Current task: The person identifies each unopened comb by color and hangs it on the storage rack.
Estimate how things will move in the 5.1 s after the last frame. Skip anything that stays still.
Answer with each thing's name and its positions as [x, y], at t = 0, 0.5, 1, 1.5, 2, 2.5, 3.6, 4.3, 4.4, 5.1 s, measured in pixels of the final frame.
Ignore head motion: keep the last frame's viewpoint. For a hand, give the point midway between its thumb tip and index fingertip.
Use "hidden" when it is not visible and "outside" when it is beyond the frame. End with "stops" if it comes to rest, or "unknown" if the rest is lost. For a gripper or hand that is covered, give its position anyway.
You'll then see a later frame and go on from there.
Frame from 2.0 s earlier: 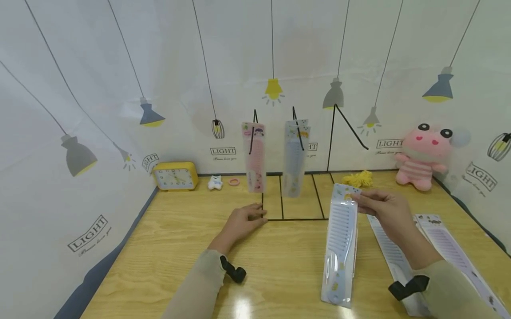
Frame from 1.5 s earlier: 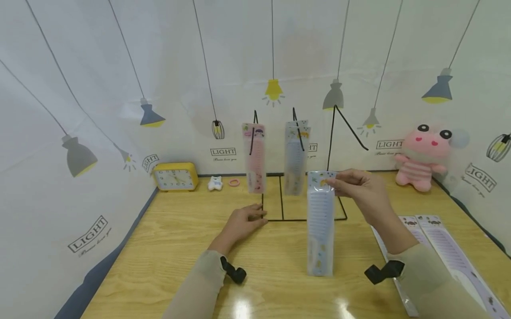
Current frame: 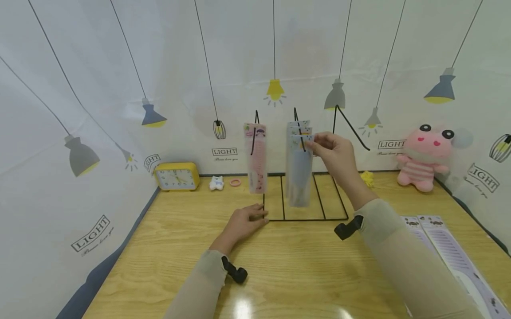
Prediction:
right hand: [306, 143] [305, 138] [314, 144] [331, 160] [353, 171] [374, 191] [378, 211] unknown

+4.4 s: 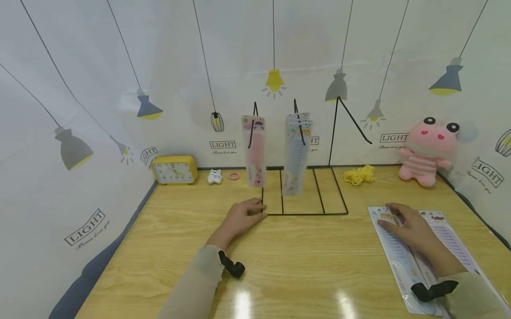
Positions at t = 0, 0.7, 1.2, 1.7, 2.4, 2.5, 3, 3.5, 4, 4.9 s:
packaged blue comb: [398, 254] [403, 256] [403, 258] [408, 255] [413, 241] [404, 224] [376, 182] [309, 184] [308, 179] [300, 173]
right hand: [375, 209] [376, 209] [382, 206] [393, 202] [403, 182] [405, 169] [389, 129] [318, 144] [313, 144] [295, 167]

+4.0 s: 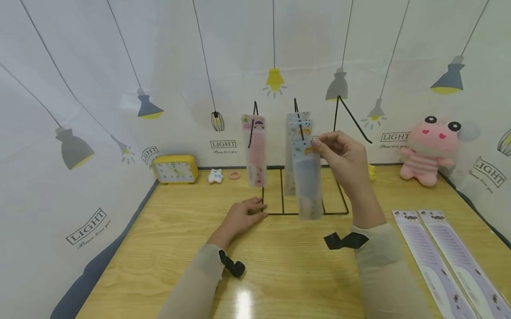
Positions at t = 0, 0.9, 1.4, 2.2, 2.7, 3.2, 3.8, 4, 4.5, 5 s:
packaged blue comb: [307, 179] [300, 172] [306, 168] [303, 166] [298, 162] stops
right hand: [313, 143] [295, 166] [301, 175] [300, 176] [305, 173] [333, 177] [372, 187] [383, 194] [402, 210] [402, 212]

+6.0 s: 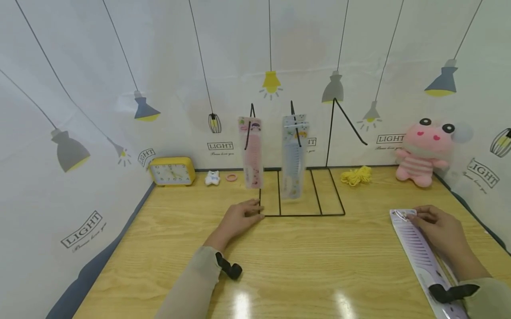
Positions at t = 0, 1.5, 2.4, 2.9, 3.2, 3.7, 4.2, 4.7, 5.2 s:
packaged purple comb: [422, 260] [424, 244] [360, 188] [357, 186] [352, 178] [342, 158] [333, 148] stops
right hand: [403, 210] [410, 188] [372, 148] [368, 146] [361, 140] [352, 126] [346, 119] [344, 114] [353, 117]

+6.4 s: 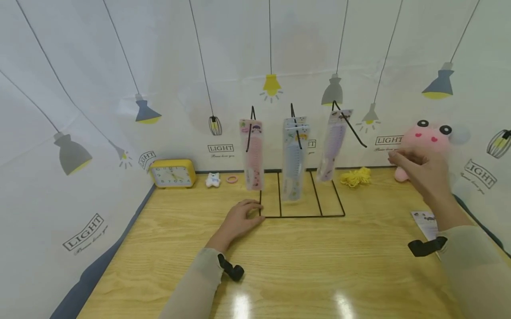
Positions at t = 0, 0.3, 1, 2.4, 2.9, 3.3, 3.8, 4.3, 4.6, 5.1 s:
packaged purple comb: [430, 228] [430, 228] [430, 228] [447, 254] [447, 254] [440, 240] [384, 200] [366, 193] [362, 191] [346, 165]
right hand: [385, 157] [401, 176] [421, 208] [423, 209] [421, 210] [412, 185] [382, 159] [368, 153] [364, 152] [351, 134]

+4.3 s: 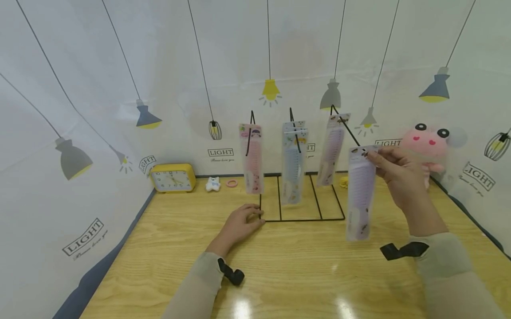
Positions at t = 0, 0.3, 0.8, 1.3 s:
packaged purple comb: [361, 193] [357, 190] [343, 167] hidden
right hand: [366, 156] [362, 155] [350, 137] unknown

